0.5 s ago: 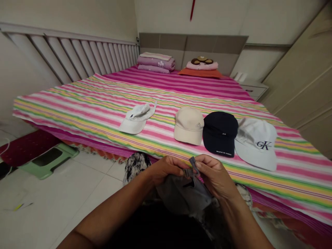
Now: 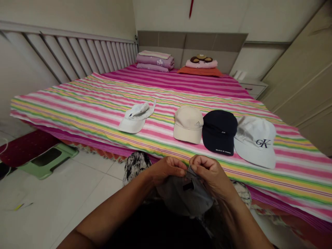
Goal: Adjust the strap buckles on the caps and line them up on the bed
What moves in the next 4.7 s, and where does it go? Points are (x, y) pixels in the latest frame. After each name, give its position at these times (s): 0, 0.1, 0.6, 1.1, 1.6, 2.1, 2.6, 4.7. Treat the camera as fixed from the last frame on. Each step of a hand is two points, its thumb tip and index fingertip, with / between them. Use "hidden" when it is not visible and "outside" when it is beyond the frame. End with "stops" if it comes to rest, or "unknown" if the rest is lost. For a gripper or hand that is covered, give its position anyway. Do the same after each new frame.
gray cap with white lettering: (184, 194) (185, 195) (185, 196) (178, 188) (177, 187) (177, 185) (177, 192) (165, 158)
left hand: (186, 173)/(187, 172) (186, 174)/(187, 172) (186, 173)/(187, 173) (183, 167)/(185, 166) (185, 162)/(184, 164) (176, 158)/(181, 161) (179, 167)/(179, 169) unknown
right hand: (191, 165)/(197, 170) (190, 166)/(196, 171) (188, 172)/(197, 178) (192, 169)/(192, 166) (189, 171)/(184, 167) (191, 166)/(187, 156) (185, 164)/(189, 173) (177, 141)/(172, 143)

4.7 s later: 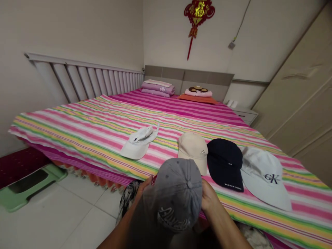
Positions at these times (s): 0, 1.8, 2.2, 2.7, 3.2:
gray cap with white lettering: (174, 196) (167, 145) stops
white cap with brass buckle: (140, 142) (140, 142) (143, 140) (141, 157) (206, 210)
right hand: (187, 175)/(182, 177) (184, 144)/(180, 143) (181, 192)/(173, 188) (178, 174)/(169, 169) (236, 190)/(216, 177)

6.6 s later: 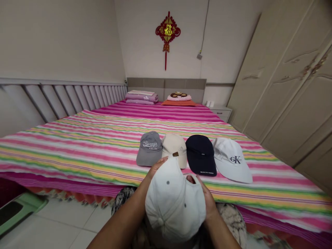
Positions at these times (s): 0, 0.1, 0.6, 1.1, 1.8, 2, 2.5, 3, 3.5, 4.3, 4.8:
white cap with brass buckle: (175, 202) (177, 205) (182, 216) (180, 220) (174, 225) (175, 225) (173, 227) (172, 228) (171, 228) (170, 227) (168, 228)
left hand: (170, 157)/(173, 159) (168, 163)/(171, 161) (174, 177)/(175, 174) (172, 181)/(174, 177) (177, 184)/(180, 184) (176, 185)/(180, 185) (178, 187)/(181, 187) (180, 188)/(180, 183) (181, 188)/(180, 184) stops
right hand: (197, 174)/(186, 175) (205, 173)/(192, 176) (217, 181)/(203, 175) (219, 179)/(215, 176) (194, 186)/(197, 195) (192, 188)/(194, 195) (190, 189)/(189, 194) (189, 190)/(191, 199) (189, 189)/(190, 196) (187, 187)/(190, 194) (186, 185)/(189, 193)

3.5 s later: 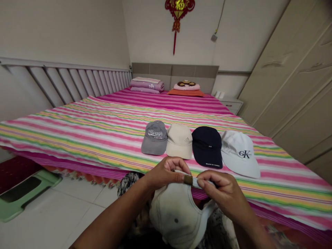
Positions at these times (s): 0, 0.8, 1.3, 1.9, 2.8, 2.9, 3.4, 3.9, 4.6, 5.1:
left hand: (189, 178)/(187, 174) (190, 175)/(188, 172) (191, 177)/(188, 175) (189, 177)/(186, 173) (184, 177)/(184, 170) (184, 178)/(183, 171) (185, 179)/(183, 173) (183, 181)/(182, 175) (183, 182)/(182, 175) (184, 186)/(183, 177)
right hand: (198, 180)/(197, 187) (196, 178)/(198, 185) (194, 176)/(197, 184) (195, 174)/(197, 182) (187, 173)/(190, 182) (187, 172)/(189, 179) (187, 174)/(190, 176) (186, 176)/(188, 184) (186, 175)/(188, 188) (185, 181)/(191, 180)

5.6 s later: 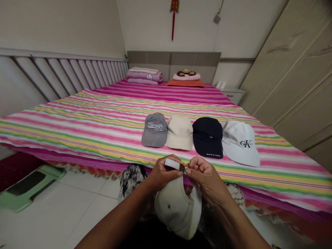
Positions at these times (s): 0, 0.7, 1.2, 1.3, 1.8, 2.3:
white cap with brass buckle: (178, 206) (177, 205) (176, 204) (176, 204) (171, 194) (173, 195)
left hand: (183, 174)/(183, 166) (182, 169)/(182, 163) (181, 168)/(179, 163) (182, 167)/(182, 169) (169, 158)/(167, 161) (165, 151)/(167, 153)
right hand: (185, 168)/(191, 167) (187, 169)/(195, 166) (186, 167)/(194, 166) (185, 167)/(194, 165) (189, 166)/(189, 172) (198, 173)/(189, 170)

